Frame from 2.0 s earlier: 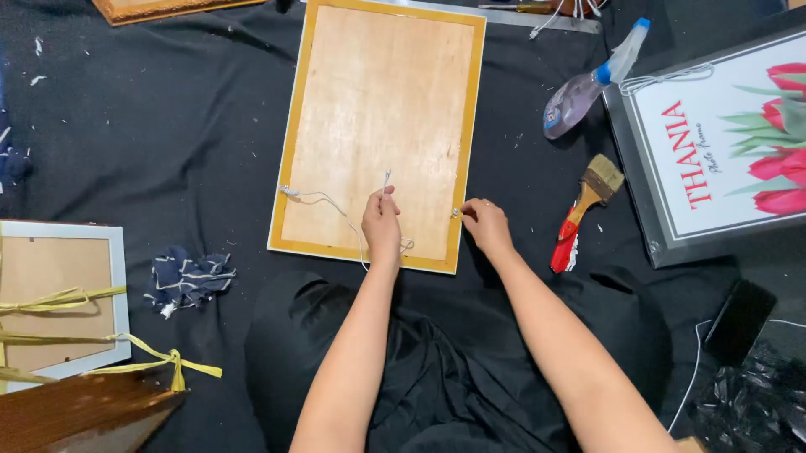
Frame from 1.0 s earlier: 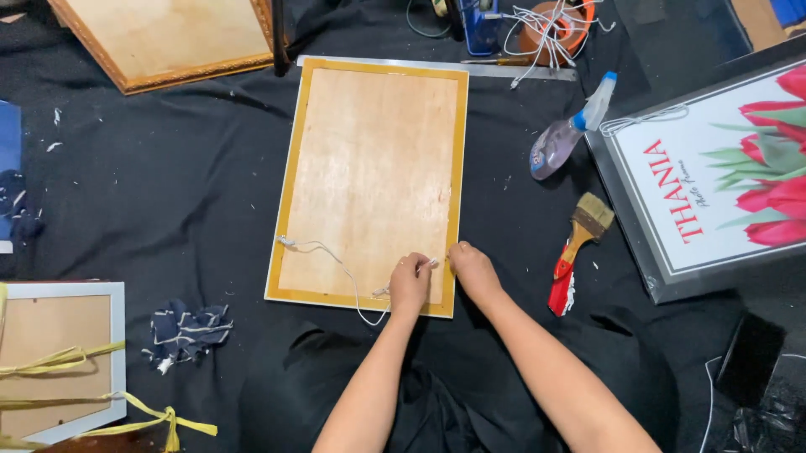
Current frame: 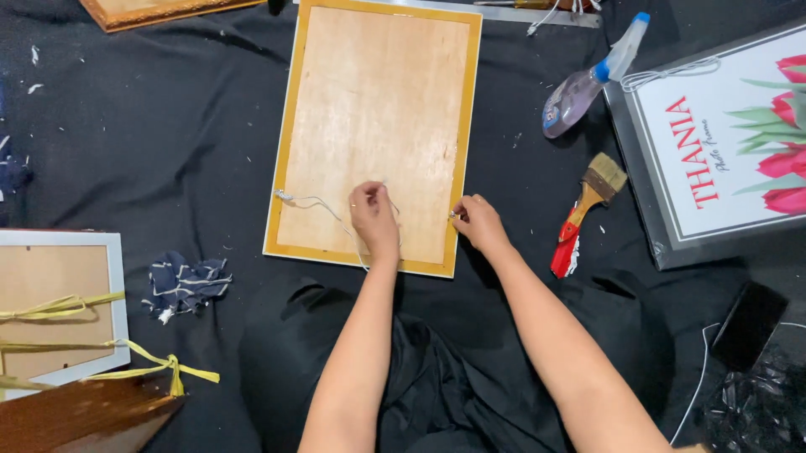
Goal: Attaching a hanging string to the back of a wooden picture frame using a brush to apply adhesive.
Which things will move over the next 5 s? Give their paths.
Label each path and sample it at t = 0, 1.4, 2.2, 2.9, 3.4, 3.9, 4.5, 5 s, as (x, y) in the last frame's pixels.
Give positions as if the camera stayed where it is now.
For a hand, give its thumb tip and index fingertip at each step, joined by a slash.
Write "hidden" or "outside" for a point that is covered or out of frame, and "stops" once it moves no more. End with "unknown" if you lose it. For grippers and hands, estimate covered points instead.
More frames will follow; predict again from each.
white hanging string: (358, 245) (383, 232) (383, 230) (383, 229) (386, 229) (420, 214) (418, 224) (415, 214)
left hand: (383, 191)/(379, 187) (438, 218)/(435, 219) (445, 217)/(439, 220) (449, 217)/(441, 219) (456, 223)/(444, 216) (414, 233)/(393, 201) (405, 230)/(397, 226) (333, 202)/(325, 180)
right hand: (454, 225)/(457, 214) (452, 222)/(454, 216) (453, 216)/(453, 212) (459, 215)/(452, 201) (462, 209)/(461, 206) (564, 168)/(569, 166) (453, 218)/(457, 214) (481, 216)/(483, 212)

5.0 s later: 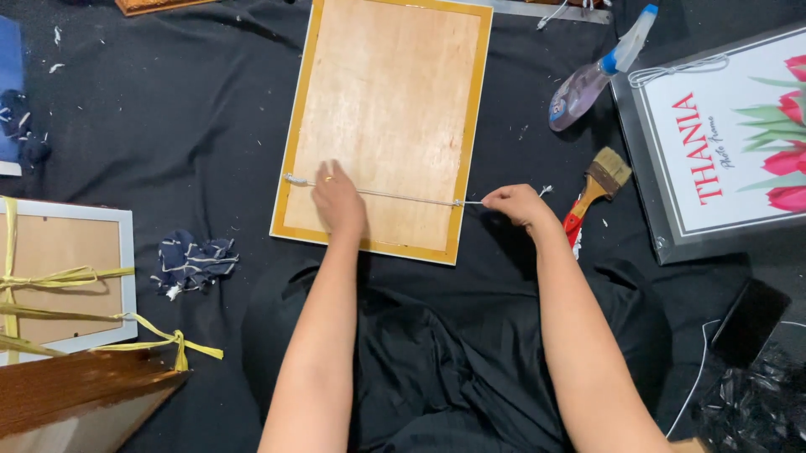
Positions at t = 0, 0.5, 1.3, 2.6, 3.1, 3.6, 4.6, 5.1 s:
wooden picture frame with yellow border: (384, 122) (384, 122) (388, 119) (407, 137) (387, 133) stops
white hanging string: (422, 200) (421, 192) (415, 196) (459, 192) (430, 202) (440, 202) stops
left hand: (343, 185)/(335, 163) (328, 196)/(320, 174) (305, 184)/(280, 175) (345, 184)/(338, 191) (333, 196)/(299, 194) (389, 189)/(389, 177) (442, 225)/(441, 224) (438, 208)/(441, 202)
right hand: (487, 204)/(488, 201) (494, 187)/(490, 189) (468, 205)/(465, 206) (533, 167)/(526, 169) (474, 204)/(475, 203) (431, 227)/(428, 228) (466, 199)/(461, 205) (454, 213)/(456, 211)

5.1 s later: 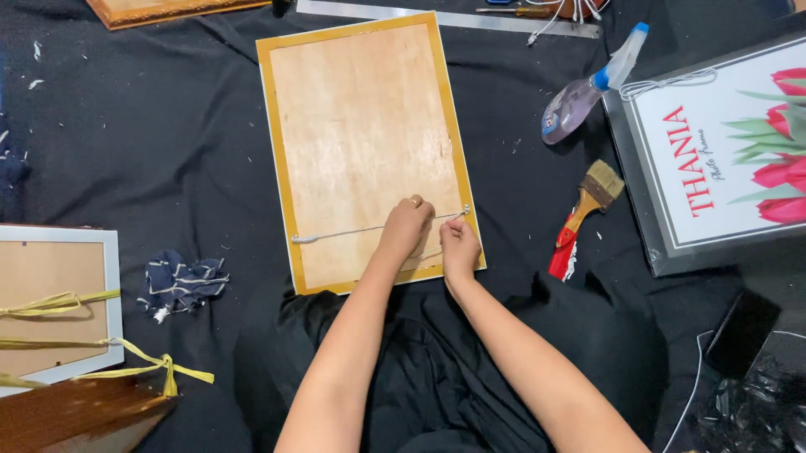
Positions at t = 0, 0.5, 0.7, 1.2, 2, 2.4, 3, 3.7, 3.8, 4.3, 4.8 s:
right hand: (444, 226)/(446, 224) (438, 229)/(438, 225) (440, 229)/(439, 225) (433, 235)/(431, 228) (432, 239)/(426, 238) (429, 242)/(427, 246) (432, 245)/(430, 241) (465, 217)/(466, 215) (465, 216)/(469, 215) (447, 224)/(453, 224) (429, 238)/(424, 234)

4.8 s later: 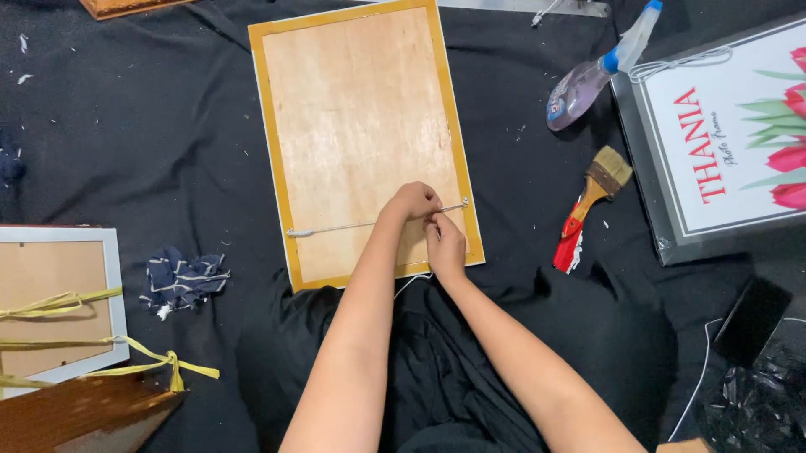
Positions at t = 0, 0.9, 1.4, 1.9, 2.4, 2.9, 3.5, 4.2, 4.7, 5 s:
left hand: (439, 206)/(438, 208) (432, 208)/(430, 208) (430, 211)/(431, 207) (429, 214)/(423, 206) (426, 209)/(421, 203) (424, 201)/(418, 196) (425, 206)/(427, 201) stops
right hand: (429, 227)/(424, 223) (433, 228)/(433, 228) (434, 219)/(435, 215) (433, 210)/(434, 209) (428, 207)/(429, 205) (436, 201)/(431, 198) (422, 215)/(430, 199) (428, 212)/(429, 202) (430, 210)/(436, 206) (435, 207)/(443, 206)

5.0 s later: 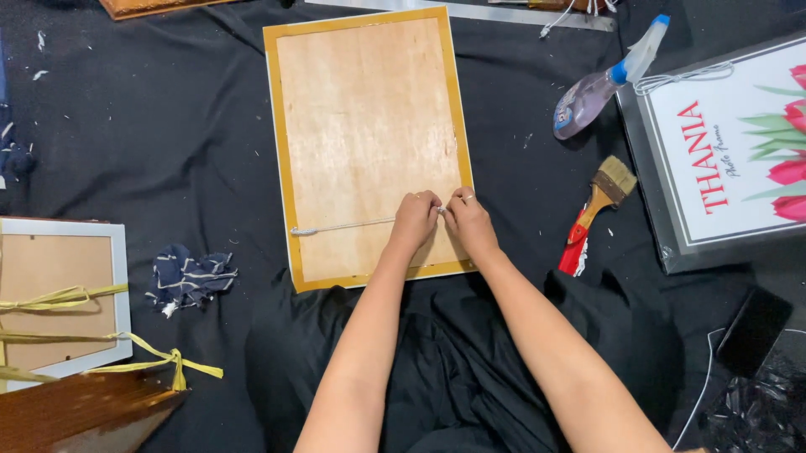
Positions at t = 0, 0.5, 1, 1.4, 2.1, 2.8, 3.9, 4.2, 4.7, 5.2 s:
right hand: (443, 213)/(451, 211) (459, 210)/(477, 229) (496, 206)/(504, 180) (442, 216)/(447, 215) (443, 207)/(444, 203) (444, 209)/(442, 211) (448, 214)/(455, 222) (465, 195)/(473, 213) (483, 185)/(487, 188) (450, 212)/(449, 214)

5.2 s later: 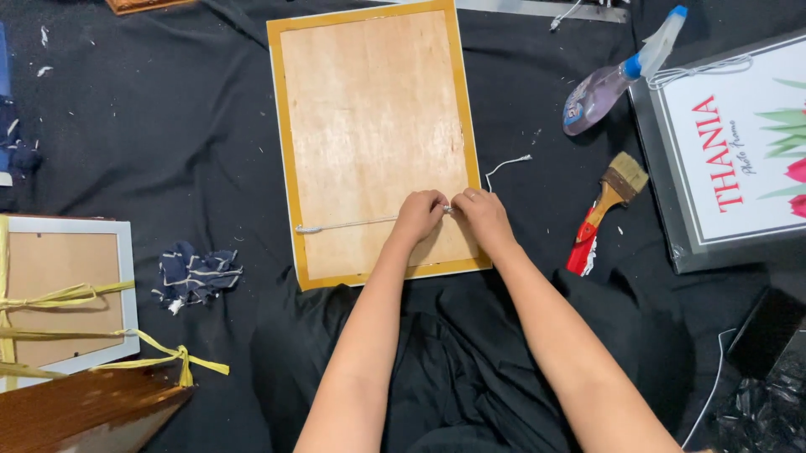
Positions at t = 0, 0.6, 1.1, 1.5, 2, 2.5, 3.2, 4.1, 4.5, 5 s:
right hand: (457, 208)/(457, 210) (446, 210)/(449, 210) (445, 207)/(447, 206) (442, 206)/(446, 204) (447, 219)/(452, 210) (443, 205)/(455, 209) (485, 183)/(496, 182) (443, 203)/(448, 200) (448, 206)/(449, 206) (446, 217)/(450, 209)

